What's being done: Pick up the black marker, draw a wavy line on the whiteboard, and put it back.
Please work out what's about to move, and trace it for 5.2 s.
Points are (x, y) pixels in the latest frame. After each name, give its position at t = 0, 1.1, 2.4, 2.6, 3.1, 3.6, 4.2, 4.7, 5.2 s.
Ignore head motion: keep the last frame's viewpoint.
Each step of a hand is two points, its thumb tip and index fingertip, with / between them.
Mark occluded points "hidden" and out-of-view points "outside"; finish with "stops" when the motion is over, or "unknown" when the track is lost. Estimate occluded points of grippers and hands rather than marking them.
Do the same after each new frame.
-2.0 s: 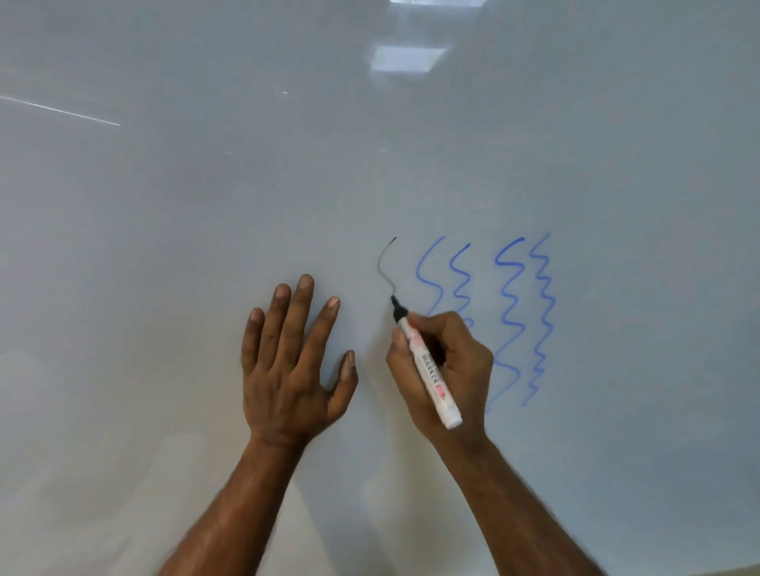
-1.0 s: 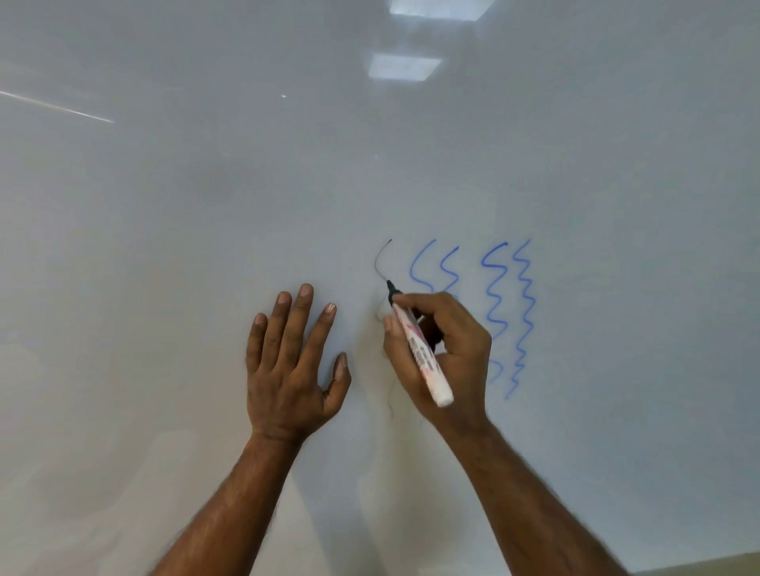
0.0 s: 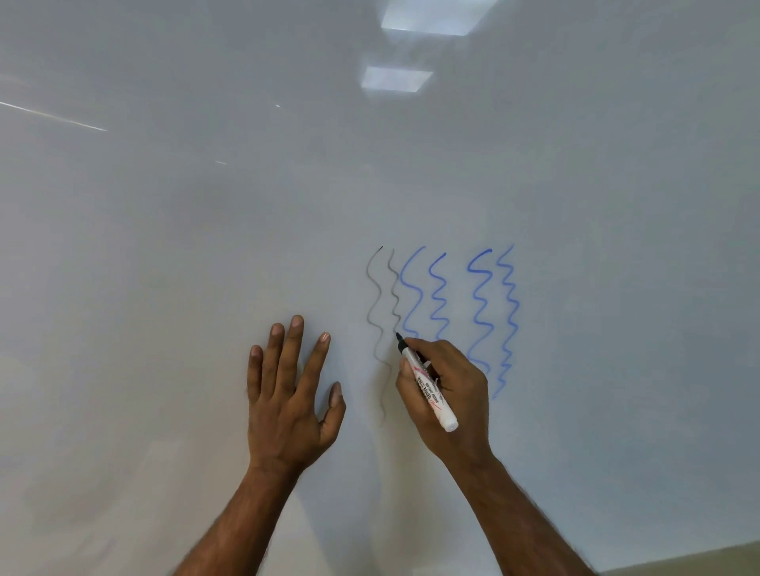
black marker: (427, 385) (481, 514) outside outside outside outside outside outside outside
left hand: (334, 380)/(316, 331) outside/(381, 532) outside outside outside outside outside outside outside
right hand: (406, 368)/(405, 347) (446, 509)/(436, 498) outside outside outside outside outside outside outside

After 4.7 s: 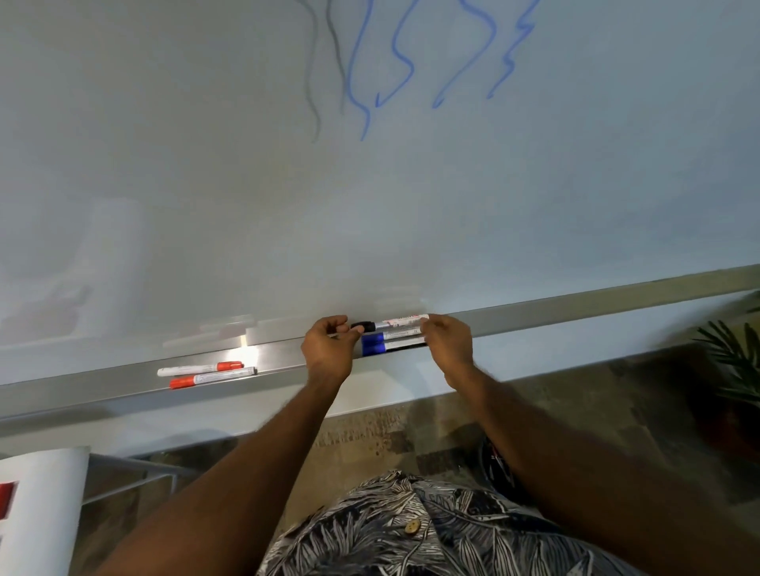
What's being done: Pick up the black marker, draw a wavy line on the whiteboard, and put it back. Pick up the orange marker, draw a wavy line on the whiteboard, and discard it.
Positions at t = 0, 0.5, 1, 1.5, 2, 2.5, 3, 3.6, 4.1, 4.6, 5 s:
orange marker: (213, 378) (213, 378) (213, 378) (213, 378) (213, 378) (215, 376) (222, 369) (292, 383) (338, 380) (376, 362) (381, 332)
orange marker cap: (182, 382) (182, 382) (182, 382) (182, 382) (182, 382) (183, 382) (184, 373) (262, 379) (311, 375) (316, 359) (313, 360)
left hand: (358, 327)/(345, 321) (360, 338)/(350, 321) (362, 341)/(348, 323) (321, 376)/(311, 348) (226, 404)/(184, 367) (202, 400)/(178, 373) (171, 367)/(177, 362) (272, 369)/(282, 371) (310, 362)/(316, 366) (325, 357)/(322, 355) (320, 340)/(318, 328)
right hand: (428, 323)/(422, 322) (420, 327)/(424, 325) (422, 333)/(425, 327) (359, 366)/(359, 334) (253, 403)/(251, 358) (241, 383)/(239, 361) (244, 373)/(246, 363) (277, 383)/(280, 375) (317, 381)/(326, 361) (361, 361)/(362, 345) (362, 330)/(370, 312)

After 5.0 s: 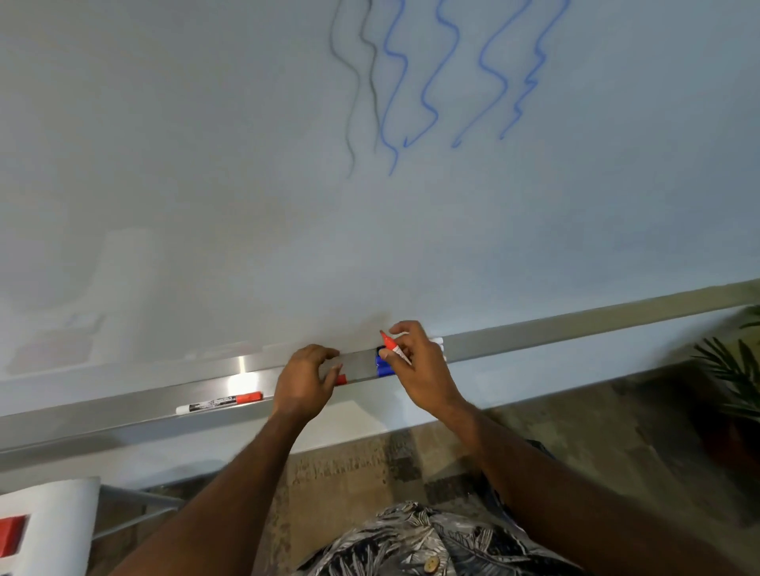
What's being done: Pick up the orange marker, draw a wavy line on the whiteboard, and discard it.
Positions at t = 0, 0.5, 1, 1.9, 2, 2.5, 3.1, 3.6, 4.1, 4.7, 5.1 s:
orange marker: (400, 352) (406, 263) (422, 33) (362, 105) (341, 165) (359, 257) (296, 20) (353, 162) (352, 247) (390, 294) (397, 345)
left hand: (338, 361)/(335, 350) (283, 195)/(284, 176) outside (225, 12)/outside (225, 14)/outside (222, 27)/outside (232, 49)/outside (235, 87)/outside (266, 194)/(228, 111) (323, 338)/(315, 285) (337, 399)/(333, 355)
right hand: (382, 350)/(389, 332) (407, 257)/(381, 225) outside (310, 60)/(322, 72) (317, 110)/(331, 126) (336, 217)/(347, 216) outside (323, 140)/(311, 106) (331, 237)/(320, 208) (363, 288)/(364, 277) (374, 348)/(374, 341)

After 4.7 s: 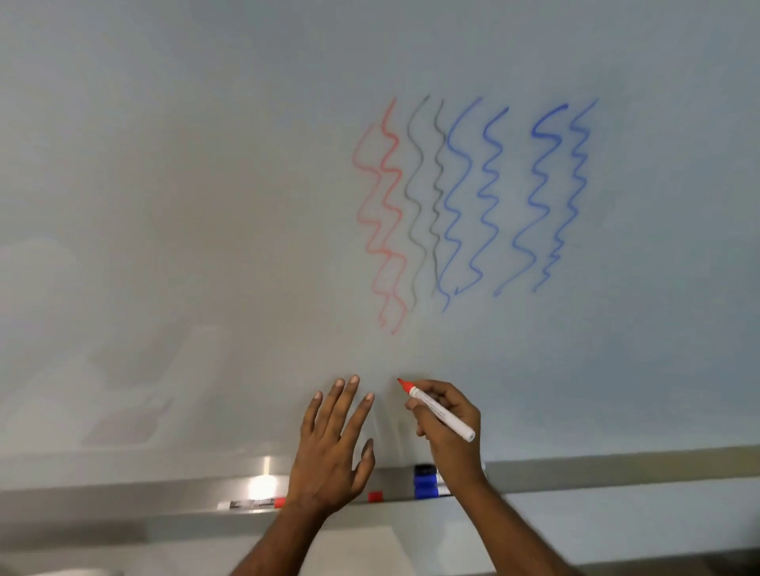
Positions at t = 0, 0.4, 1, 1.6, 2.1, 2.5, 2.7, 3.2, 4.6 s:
orange marker: (437, 411) (439, 464) (443, 502) (447, 466) (441, 461) (416, 474) (396, 485) (376, 493) (376, 496)
orange marker cap: (375, 496) (375, 496) (384, 489) (393, 481) (409, 470) (386, 478) (365, 489) (348, 494) (349, 498)
left hand: (371, 446)/(370, 395) (374, 518)/(373, 467) (376, 502)/(385, 484) (393, 490)/(393, 473) (403, 473)/(406, 463) (378, 480)/(384, 470) (357, 490)/(361, 483) (339, 495)/(346, 490) (276, 526)/(281, 492)
right hand: (412, 402)/(414, 392) (416, 465)/(417, 456) (423, 498)/(423, 492) (431, 468)/(425, 473) (425, 461)/(417, 468) (432, 470)/(428, 474) (425, 490)/(426, 483) (400, 516)/(406, 493) (359, 537)/(359, 515)

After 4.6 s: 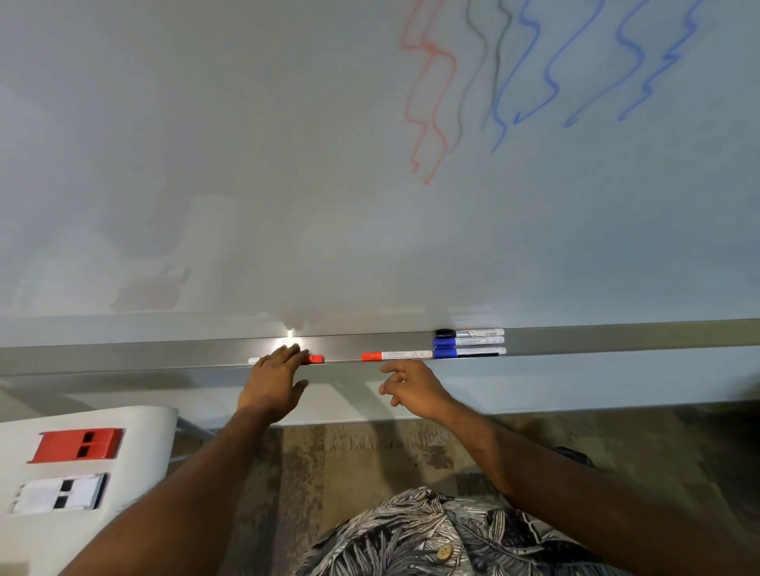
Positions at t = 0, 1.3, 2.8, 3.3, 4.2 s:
orange marker: (286, 359) (411, 349) (448, 383) (441, 362) (483, 3)
orange marker cap: (315, 359) (419, 334) (355, 356) (353, 354) (347, 347)
left hand: (305, 377)/(307, 350) (406, 357)/(408, 345) (350, 357)/(348, 349) (367, 336)/(370, 310) outside
right hand: (383, 387)/(382, 370) (409, 344)/(403, 347) (434, 382)/(430, 380) (430, 363)/(427, 349) (421, 10)/outside

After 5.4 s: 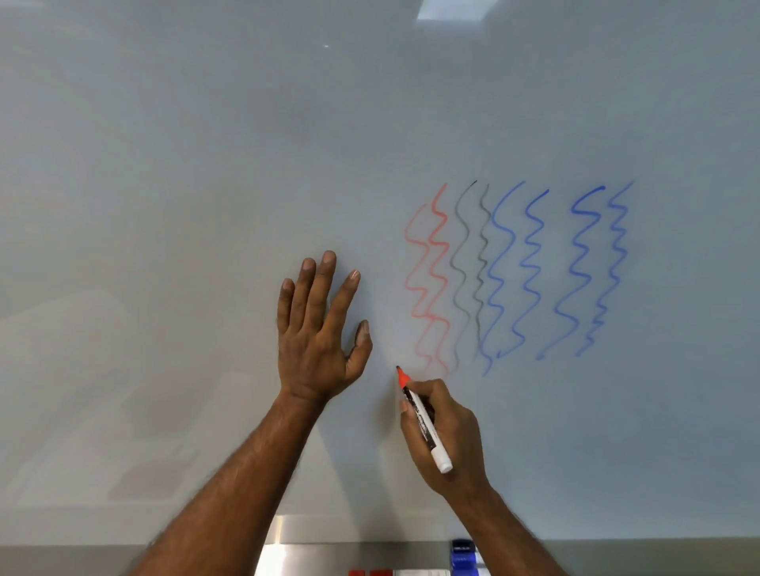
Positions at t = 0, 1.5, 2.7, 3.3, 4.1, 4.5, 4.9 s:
orange marker: (424, 420) outside (521, 565) (543, 568) outside outside outside
orange marker cap: (357, 572) hidden (463, 567) (509, 574) outside outside outside
left hand: (361, 320)/(348, 272) outside/(365, 564) outside/(458, 553) (496, 574)/(502, 560) outside outside outside
right hand: (399, 411)/(403, 391) outside (498, 558)/(493, 560) (514, 562)/(504, 567) outside outside outside

